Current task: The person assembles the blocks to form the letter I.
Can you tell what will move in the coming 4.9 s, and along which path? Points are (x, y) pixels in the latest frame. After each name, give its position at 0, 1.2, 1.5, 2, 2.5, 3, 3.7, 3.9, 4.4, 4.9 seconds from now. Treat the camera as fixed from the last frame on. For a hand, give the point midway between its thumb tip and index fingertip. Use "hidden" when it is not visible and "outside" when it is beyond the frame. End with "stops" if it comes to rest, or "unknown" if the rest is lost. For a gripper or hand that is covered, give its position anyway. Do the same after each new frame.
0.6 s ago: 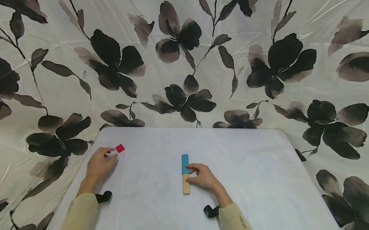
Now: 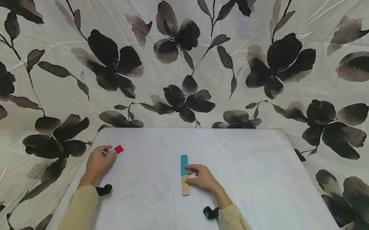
small red cube block: (119, 149) (123, 149) (128, 147) (137, 146) (145, 146) (152, 146) (162, 146) (165, 146) (172, 145) (177, 145)
left hand: (110, 150) (117, 149) (122, 147) (131, 145) (139, 146) (146, 145) (156, 145) (159, 145) (165, 144) (172, 145)

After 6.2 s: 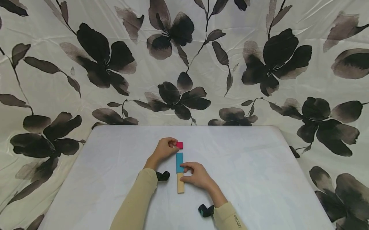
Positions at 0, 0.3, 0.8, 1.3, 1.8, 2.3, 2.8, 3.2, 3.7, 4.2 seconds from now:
left hand: (173, 145) (173, 145) (173, 145) (173, 145) (173, 145) (173, 145) (173, 145) (168, 145) (165, 149) (163, 155)

